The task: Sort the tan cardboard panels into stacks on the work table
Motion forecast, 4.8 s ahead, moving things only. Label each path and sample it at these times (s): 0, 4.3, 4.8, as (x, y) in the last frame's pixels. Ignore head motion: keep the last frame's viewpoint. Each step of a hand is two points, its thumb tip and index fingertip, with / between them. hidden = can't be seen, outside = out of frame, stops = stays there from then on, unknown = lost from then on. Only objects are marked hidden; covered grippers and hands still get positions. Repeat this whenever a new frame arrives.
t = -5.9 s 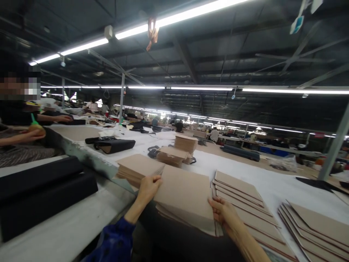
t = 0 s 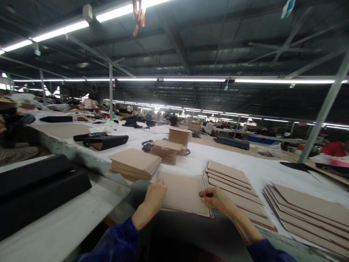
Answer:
bundle of tan cardboard panels: (183, 193) (223, 239) (231, 227)
right hand: (203, 200)/(200, 196) (290, 234)/(269, 232) unknown

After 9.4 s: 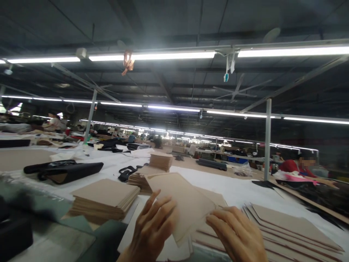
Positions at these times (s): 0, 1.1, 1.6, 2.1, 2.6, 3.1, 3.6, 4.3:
tan cardboard panel: (181, 202) (168, 210) (158, 225) (157, 232) (156, 233) (156, 233) (155, 233) (156, 236)
left hand: (170, 216)/(180, 213) (139, 207)/(138, 220) (132, 216)/(127, 230) (130, 224)/(125, 234) (127, 226)/(124, 234) (128, 225)/(125, 232) (126, 227)/(123, 234) (131, 227)/(126, 229)
right hand: (216, 224)/(207, 219) (195, 208)/(201, 219) (183, 219)/(190, 214) (181, 224)/(186, 218) (179, 226)/(183, 220) (179, 230)/(182, 223) unknown

